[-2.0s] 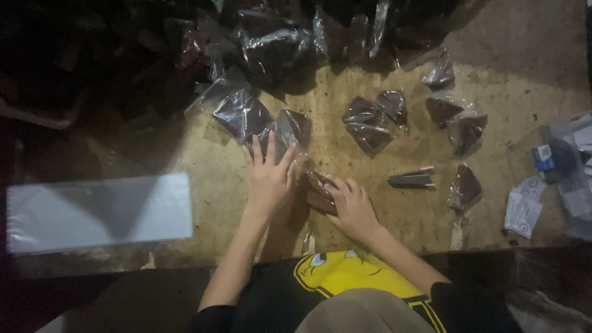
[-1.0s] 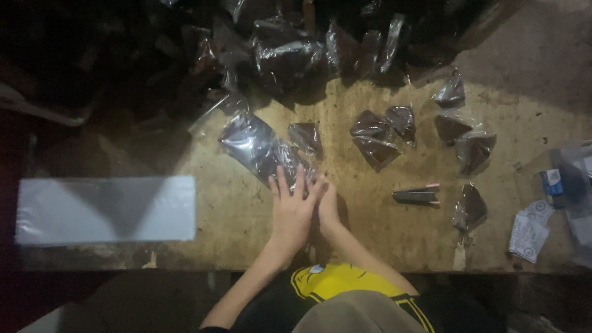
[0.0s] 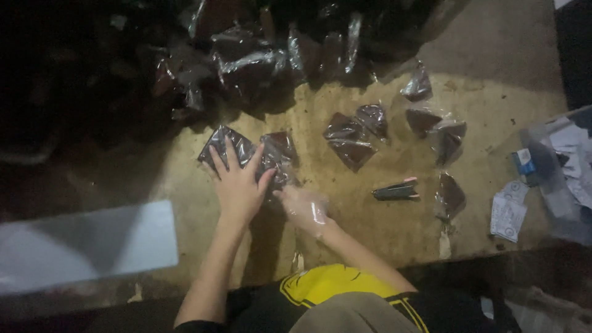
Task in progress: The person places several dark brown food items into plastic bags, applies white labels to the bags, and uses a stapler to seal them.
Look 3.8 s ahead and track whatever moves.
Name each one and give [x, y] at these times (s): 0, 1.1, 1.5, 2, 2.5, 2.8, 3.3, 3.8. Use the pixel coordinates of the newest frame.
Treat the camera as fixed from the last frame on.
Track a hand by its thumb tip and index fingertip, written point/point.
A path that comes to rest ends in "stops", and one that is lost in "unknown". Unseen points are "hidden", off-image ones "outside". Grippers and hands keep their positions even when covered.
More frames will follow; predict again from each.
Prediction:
long clear plastic bag of brown pieces: [252, 171] [237, 162] [233, 165] [233, 165] [233, 165] [234, 167] [240, 164] [238, 161]
wrapped brown wedge: [278, 148] [278, 148] [277, 150] [359, 124] [372, 159] [370, 154] stops
wrapped brown wedge: [303, 54] [307, 50] [258, 147] [352, 112] [347, 172] [344, 177] [328, 216] [315, 207]
wrapped brown wedge: hidden hidden [184, 79] [223, 121] [307, 169] [303, 201] hidden hidden
left hand: [275, 173]/[260, 148] [243, 158]/[214, 127] [191, 103]/[163, 66] [223, 115]/[221, 115] [313, 177]/[300, 159] [327, 213]/[325, 196] [308, 207]/[308, 199] [304, 216]/[311, 203]
right hand: [275, 198]/[283, 201] [317, 68]/[304, 50] [254, 147]/[258, 140] [362, 113]/[356, 104] [352, 167]/[347, 156] [337, 191]/[345, 166] [340, 220]/[316, 199] [316, 190]/[311, 186]

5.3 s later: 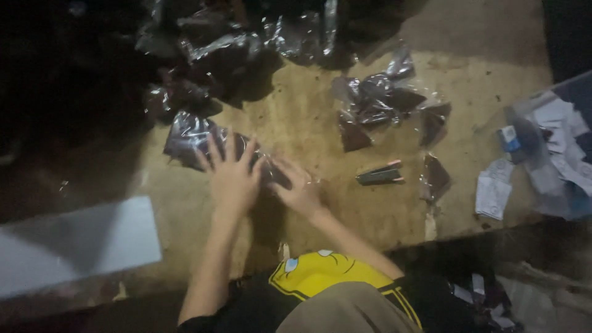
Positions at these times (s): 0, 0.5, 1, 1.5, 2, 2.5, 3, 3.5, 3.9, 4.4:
long clear plastic bag of brown pieces: [227, 155] [226, 156] [223, 157] [241, 161] [233, 159] stops
white printed label: hidden hidden [494, 183] [428, 191] [345, 201] [276, 185] [263, 180] [259, 178] [260, 178] [248, 173]
left hand: [266, 161]/[257, 143] [272, 170]/[261, 138] [308, 177]/[273, 136] [325, 213]/[329, 207] [314, 209]/[317, 201] [308, 224]/[315, 212] [231, 173]/[228, 161] [227, 175]/[231, 162] [229, 174]/[233, 160] [243, 178]/[229, 155]
right hand: [272, 186]/[272, 163] [350, 203]/[338, 189] [494, 191]/[505, 177] [525, 178]/[522, 168] [354, 203]/[357, 199] [285, 194]/[296, 186] [267, 190]/[274, 185] [258, 187]/[264, 188] [268, 185]/[271, 185] [247, 193]/[257, 195]

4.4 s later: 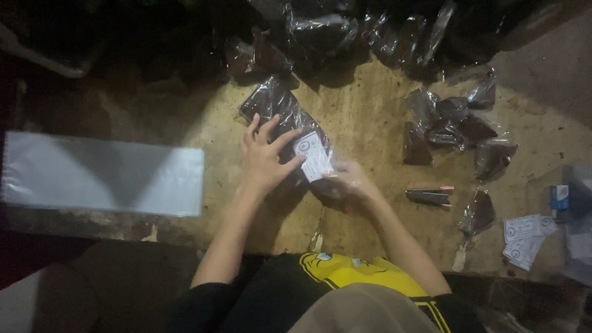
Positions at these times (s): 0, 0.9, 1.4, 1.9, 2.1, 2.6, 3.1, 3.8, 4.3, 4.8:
long clear plastic bag of brown pieces: [291, 134] [326, 131] [358, 147] [357, 163] [359, 166] [367, 156] [377, 177] [391, 181] [366, 179] [387, 164]
white printed label: [314, 156] [329, 126] hidden hidden hidden hidden hidden hidden hidden hidden
left hand: [305, 160]/[299, 133] [300, 154]/[268, 122] [359, 180]/[361, 167] [358, 183]/[346, 188] [355, 195]/[343, 187] [341, 165]/[329, 182] [367, 147]/[387, 159] [382, 211]/[389, 194] [351, 180]/[358, 181] [400, 172]/[395, 171]
right hand: [310, 176]/[316, 181] [353, 186]/[354, 173] [371, 195]/[373, 183] [357, 207]/[357, 193] [378, 178]/[385, 186] [412, 140]/[437, 126] [363, 181]/[361, 187] [389, 199]/[384, 201] [373, 188]/[371, 189] [411, 192]/[422, 183]

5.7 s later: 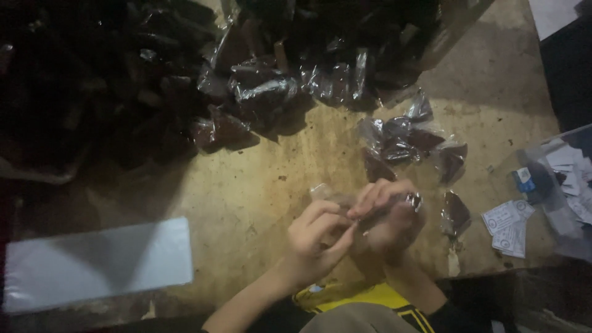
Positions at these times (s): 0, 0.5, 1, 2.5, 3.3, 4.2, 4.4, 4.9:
long clear plastic bag of brown pieces: [340, 211] [339, 216] [428, 226] [499, 44] hidden hidden hidden hidden
wrapped brown wedge: hidden hidden hidden hidden hidden [348, 192] [349, 179] [352, 200]
left hand: [354, 222]/[346, 222] [333, 236]/[337, 200] [362, 236]/[363, 200] [269, 219]/[248, 204] [264, 216]/[248, 204] [270, 235]/[267, 214] [300, 241]/[286, 216] [289, 231]/[280, 214]
right hand: [409, 202]/[381, 201] [373, 202]/[373, 197] [443, 245]/[466, 224] [471, 45]/[496, 32] [324, 100]/[334, 81] [313, 233]/[306, 214] [326, 205]/[333, 190] [342, 212]/[350, 191]

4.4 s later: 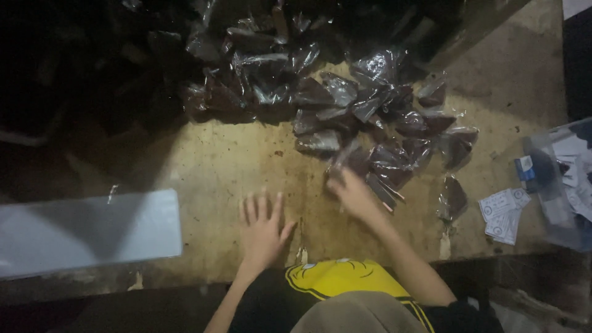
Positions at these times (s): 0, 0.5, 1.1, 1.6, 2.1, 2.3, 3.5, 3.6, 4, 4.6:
wrapped brown wedge: [347, 162] [347, 184] [326, 175] [303, 191] [305, 195] [302, 199] [314, 203] [316, 204] [310, 220] [323, 229]
left hand: [292, 223]/[279, 196] [281, 212]/[272, 195] [285, 223]/[270, 196] [309, 204]/[296, 182] [306, 203]/[286, 174] [305, 201]/[297, 187] [301, 197]/[303, 193] [312, 212]/[313, 195] [318, 220]/[318, 208] [305, 218]/[321, 199]
right hand: [321, 188]/[329, 172] [337, 196]/[346, 173] [330, 162]/[328, 157] [359, 181]/[343, 184] [304, 213]/[307, 179] [321, 210]/[316, 194] [338, 209]/[323, 193] [334, 208]/[324, 191] [305, 240]/[298, 224] [325, 212]/[320, 221]

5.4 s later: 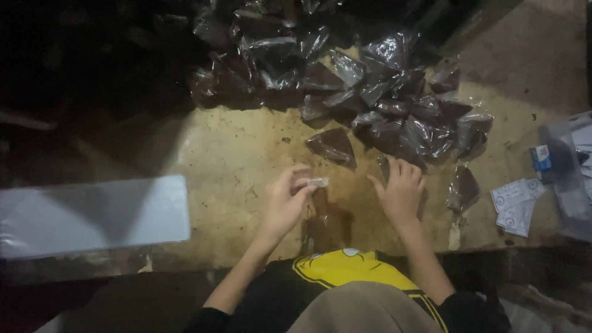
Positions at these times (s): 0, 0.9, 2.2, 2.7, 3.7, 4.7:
black and pink stapler: [390, 174] [362, 180] [427, 200] stops
wrapped brown wedge: [317, 196] [331, 196] [330, 201] [330, 201] [330, 201] hidden
wrapped brown wedge: [332, 146] [332, 146] [332, 146] [302, 152] [347, 179] [317, 192]
empty clear plastic bag: hidden hidden [244, 216] [239, 194] [237, 181] [267, 163]
left hand: [315, 189]/[312, 168] [336, 191]/[317, 185] [278, 212]/[279, 188] [283, 218]/[288, 206] [281, 195]/[279, 194] [307, 208]/[318, 189]
right hand: [369, 175]/[390, 159] [374, 168]/[361, 174] [329, 184]/[330, 170] [320, 159]/[303, 143] [349, 223]/[338, 199] [310, 197]/[308, 181]

